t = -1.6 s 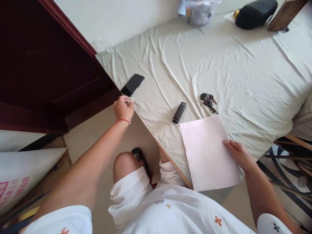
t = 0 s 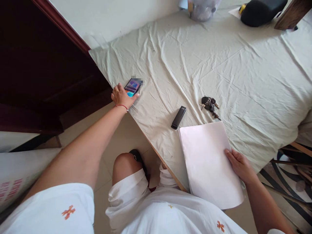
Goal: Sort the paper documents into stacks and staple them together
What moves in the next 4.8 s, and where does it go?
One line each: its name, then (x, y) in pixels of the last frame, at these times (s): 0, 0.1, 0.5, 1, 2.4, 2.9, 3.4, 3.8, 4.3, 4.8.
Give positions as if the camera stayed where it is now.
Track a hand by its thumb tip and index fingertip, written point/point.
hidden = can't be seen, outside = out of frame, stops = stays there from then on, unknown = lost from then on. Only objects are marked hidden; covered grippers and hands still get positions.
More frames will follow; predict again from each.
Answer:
stack of white paper documents: (210, 163) (210, 164) (211, 163) (210, 162) (205, 155) (206, 138) (203, 150) (203, 159) stops
black stapler: (179, 118) (179, 118) (179, 118) (180, 116) (169, 113) stops
left hand: (138, 96)/(124, 84) (140, 100)/(132, 91) (160, 123)/(159, 120) (185, 122)/(184, 109) (186, 148)/(190, 142) (187, 141)/(185, 132) (184, 145)/(188, 143) (176, 129)/(183, 128) (174, 130)/(180, 132) (178, 128)/(176, 133)
right hand: (222, 152)/(224, 158) (223, 152)/(224, 158) (224, 152)/(222, 157) (224, 151)/(220, 153) (224, 153)/(218, 150) unknown

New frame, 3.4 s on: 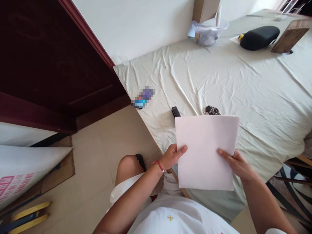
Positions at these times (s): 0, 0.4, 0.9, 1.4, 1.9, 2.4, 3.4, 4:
stack of white paper documents: (206, 153) (206, 162) (205, 163) (206, 164) (208, 154) (210, 157) (210, 160) (202, 160)
left hand: (188, 145)/(192, 145) (182, 131)/(188, 132) (181, 132)/(185, 135) (184, 132)/(181, 137) (181, 127)/(179, 128) (183, 133)/(182, 134) (174, 112)/(171, 114) (183, 116)/(178, 109)
right hand: (219, 151)/(216, 157) (219, 159)/(218, 166) (222, 154)/(217, 156) (219, 150)/(215, 151) (220, 140)/(214, 140) (221, 144)/(219, 147) (216, 141)/(216, 143) (212, 140)/(210, 141)

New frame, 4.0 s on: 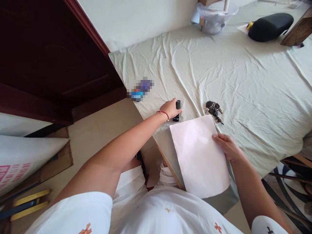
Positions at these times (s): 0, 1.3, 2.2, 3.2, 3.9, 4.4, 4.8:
stack of white paper documents: (199, 156) (199, 153) (196, 151) (198, 155) (191, 140) (189, 143) (190, 143)
left hand: (182, 111)/(177, 103) (173, 124)/(172, 128) (168, 116)/(173, 113) (163, 122)/(166, 118) (166, 122)/(168, 122) unknown
right hand: (210, 136)/(208, 138) (210, 136)/(206, 136) (207, 137)/(207, 135) (213, 143)/(210, 141) (208, 131)/(204, 127) (203, 133)/(203, 133) (205, 131)/(206, 133)

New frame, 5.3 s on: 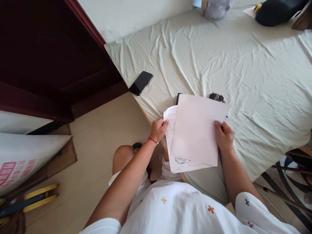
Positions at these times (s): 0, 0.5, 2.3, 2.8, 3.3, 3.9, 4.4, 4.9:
stack of white paper documents: (195, 133) (195, 137) (192, 142) (192, 141) (196, 137) (194, 144) (193, 143) (198, 138)
left hand: (168, 120)/(164, 126) (169, 119)/(166, 126) (169, 120)/(168, 126) (169, 120)/(168, 126) (169, 119)/(170, 120) (172, 121)/(168, 126) (172, 121)/(168, 126) (170, 120)/(170, 122)
right hand: (215, 122)/(215, 128) (224, 122)/(224, 121) unknown

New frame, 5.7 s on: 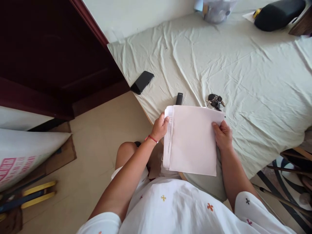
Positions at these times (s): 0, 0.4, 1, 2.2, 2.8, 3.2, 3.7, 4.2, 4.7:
stack of white paper documents: (192, 140) (194, 142) (194, 145) (194, 145) (192, 144) (190, 145) (189, 148) stops
left hand: (171, 116)/(171, 115) (173, 120)/(176, 117) (171, 119)/(175, 121) (171, 119)/(175, 119) (171, 119)/(176, 120) (173, 120)/(178, 118) (173, 119)/(178, 117) (170, 118)/(174, 120) (170, 119)/(174, 122)

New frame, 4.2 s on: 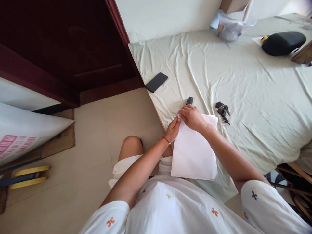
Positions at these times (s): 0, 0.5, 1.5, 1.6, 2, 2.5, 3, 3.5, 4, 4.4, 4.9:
stack of white paper documents: (195, 148) (196, 149) (195, 147) (195, 146) (195, 147) (194, 147) (196, 145) (219, 112) (205, 136) (203, 148) (198, 150)
left hand: (180, 118)/(183, 121) (181, 119)/(183, 122) (180, 119)/(180, 124) (179, 118)/(180, 124) (181, 119)/(181, 124) (180, 119)/(181, 125) (178, 117)/(181, 121) (192, 124)/(191, 120) unknown
right hand: (180, 114)/(179, 118) (179, 113)/(178, 115) (213, 117)/(213, 122) (217, 117)/(216, 120) (215, 117)/(212, 111) (207, 118)/(203, 118) (213, 132)/(210, 131) (226, 128)/(224, 121) (225, 134)/(216, 133) (215, 147)/(211, 153) (217, 143)/(211, 142)

